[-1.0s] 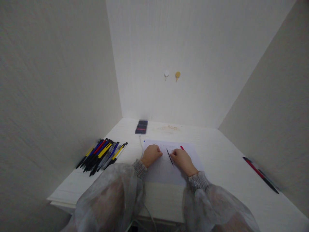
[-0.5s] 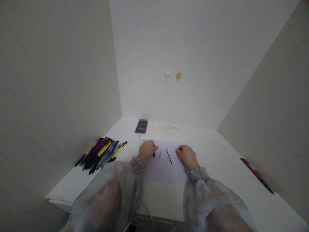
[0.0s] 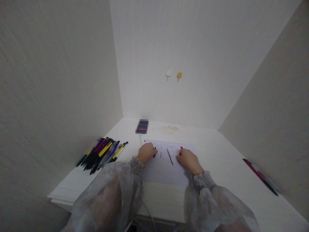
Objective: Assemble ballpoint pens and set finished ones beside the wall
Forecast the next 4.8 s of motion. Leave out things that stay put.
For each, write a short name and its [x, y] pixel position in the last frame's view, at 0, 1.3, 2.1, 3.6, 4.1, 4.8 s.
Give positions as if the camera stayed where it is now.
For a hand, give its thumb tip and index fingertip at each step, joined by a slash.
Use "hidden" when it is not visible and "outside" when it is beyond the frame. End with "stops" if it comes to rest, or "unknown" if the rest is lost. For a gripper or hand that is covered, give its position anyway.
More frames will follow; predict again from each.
red pen barrel: [185, 155] [189, 160] stops
thin ink refill: [170, 157] [170, 157] [170, 156] [163, 149] stops
small metal spring: [161, 155] [161, 155] hidden [160, 138] [160, 140] [162, 143]
left hand: [156, 150]/[152, 150] [153, 144]/[150, 146] [165, 157]/[160, 154] [158, 137]/[159, 137] [159, 137]/[159, 137] [161, 139]/[163, 140]
right hand: [180, 156]/[181, 157] [186, 143]/[187, 147] [171, 158]/[172, 158] [164, 156]/[165, 154] [164, 155]/[165, 154] [164, 153]/[164, 153]

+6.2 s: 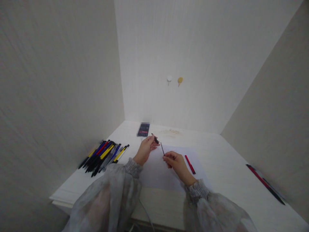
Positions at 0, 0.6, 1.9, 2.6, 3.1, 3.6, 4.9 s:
red pen barrel: [190, 164] [190, 164] [190, 164] [190, 164] [190, 164] [190, 164] [185, 161]
black pen grip tip: [155, 139] [156, 139] [156, 142] [154, 142] [153, 145] hidden [155, 148]
thin ink refill: [163, 152] [162, 152] [163, 143] [162, 144] [159, 146] hidden [162, 154]
left hand: [155, 136]/[157, 139] [155, 136]/[157, 139] [157, 142]/[158, 143] [156, 141]/[157, 143] [155, 143]/[155, 144] unknown
right hand: [164, 157]/[165, 158] [164, 158]/[164, 160] [182, 150]/[180, 152] [181, 161]/[180, 161] [182, 158]/[182, 159] [180, 153]/[176, 150] [186, 159]/[186, 160]

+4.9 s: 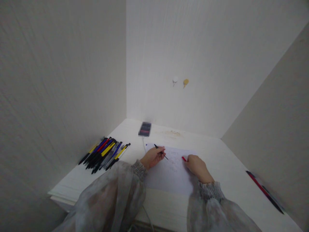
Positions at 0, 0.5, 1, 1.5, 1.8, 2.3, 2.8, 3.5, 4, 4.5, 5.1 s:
red pen barrel: [187, 163] [174, 158] [173, 159] [175, 159] [174, 159] [173, 158] [172, 158] [172, 154] [171, 155] [173, 152] [172, 152]
black pen grip tip: [158, 148] [160, 148] [160, 148] [154, 143] [153, 142] [154, 142] [159, 146] [160, 146] [161, 147] [158, 145] [158, 145]
thin ink refill: [164, 155] [165, 158] [165, 158] [161, 147] [160, 148] [161, 148] hidden hidden hidden hidden hidden
left hand: [165, 148]/[164, 149] [168, 149]/[166, 151] [169, 152]/[166, 152] [156, 139]/[158, 141] [155, 139]/[157, 140] [156, 139]/[158, 140] [159, 140]/[165, 143] [161, 141]/[168, 143] [163, 143]/[170, 147] [159, 141]/[165, 143] [159, 140]/[165, 143]
right hand: [187, 161]/[187, 162] [174, 158]/[174, 160] [172, 158]/[172, 160] [174, 157]/[174, 158] [173, 158]/[174, 160] [174, 158]/[173, 160] [171, 158]/[170, 158] [172, 155]/[170, 155] [173, 154]/[170, 157] [176, 152]/[175, 150] [174, 153]/[174, 155]

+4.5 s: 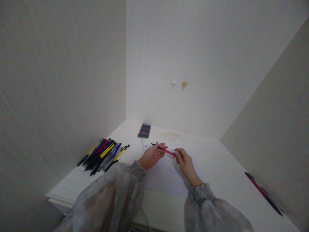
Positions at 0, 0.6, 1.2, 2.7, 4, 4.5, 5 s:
red pen barrel: [171, 153] [171, 153] [172, 153] [171, 153] [179, 150] [196, 159] [196, 159]
black pen grip tip: [157, 146] [157, 146] [157, 146] [157, 146] [165, 147] [184, 167] [184, 166]
left hand: [158, 142]/[164, 145] [158, 142]/[164, 144] [157, 141]/[164, 144] [158, 142]/[164, 143] [165, 148]/[169, 148] [157, 152]/[156, 151] [157, 159]/[155, 151]
right hand: [175, 153]/[174, 151] [173, 154]/[173, 157] [172, 155]/[172, 157] [174, 153]/[173, 155] [184, 149]/[184, 149] [203, 150]/[199, 150] [204, 151]/[200, 150]

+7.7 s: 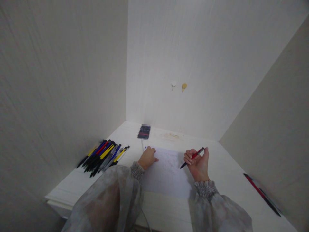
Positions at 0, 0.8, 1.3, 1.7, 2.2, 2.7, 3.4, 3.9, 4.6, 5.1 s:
red pen barrel: [195, 155] [187, 153] [223, 168] [253, 182] [255, 181] [258, 186] stops
black pen grip tip: [184, 164] hidden hidden hidden hidden [278, 208] stops
white pen with black grip: hidden hidden hidden hidden hidden [120, 154] hidden hidden [161, 166] [179, 150]
left hand: [157, 160]/[156, 153] [157, 160]/[156, 152] [158, 159]/[156, 152] [158, 158]/[156, 152] [158, 159]/[156, 152] [158, 160]/[156, 153] [139, 146]/[137, 144] [130, 148]/[129, 147] [169, 147]/[166, 150] [164, 146]/[166, 146]
right hand: [204, 148]/[193, 154] [188, 155]/[187, 156] unknown

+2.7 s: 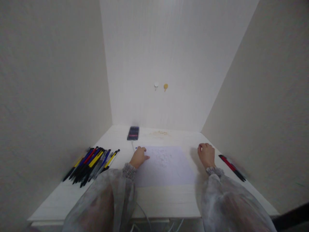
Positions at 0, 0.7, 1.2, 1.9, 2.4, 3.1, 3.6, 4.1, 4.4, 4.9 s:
white pen with black grip: [111, 159] hidden hidden [151, 161] [166, 144] [157, 147] [155, 147] stops
left hand: [148, 157]/[146, 151] [129, 147]/[127, 146] [120, 151]/[119, 150] [156, 143]/[154, 147] [152, 143]/[154, 143] [147, 142]/[146, 142] [144, 142]/[144, 143] stops
right hand: [200, 146]/[199, 146] [164, 149]/[163, 150] [164, 150]/[162, 151] [155, 153]/[153, 157] [170, 144]/[168, 143] [164, 146]/[163, 148] [161, 150]/[159, 149] [163, 146]/[161, 152] [165, 145]/[162, 147] [162, 148]/[162, 151]

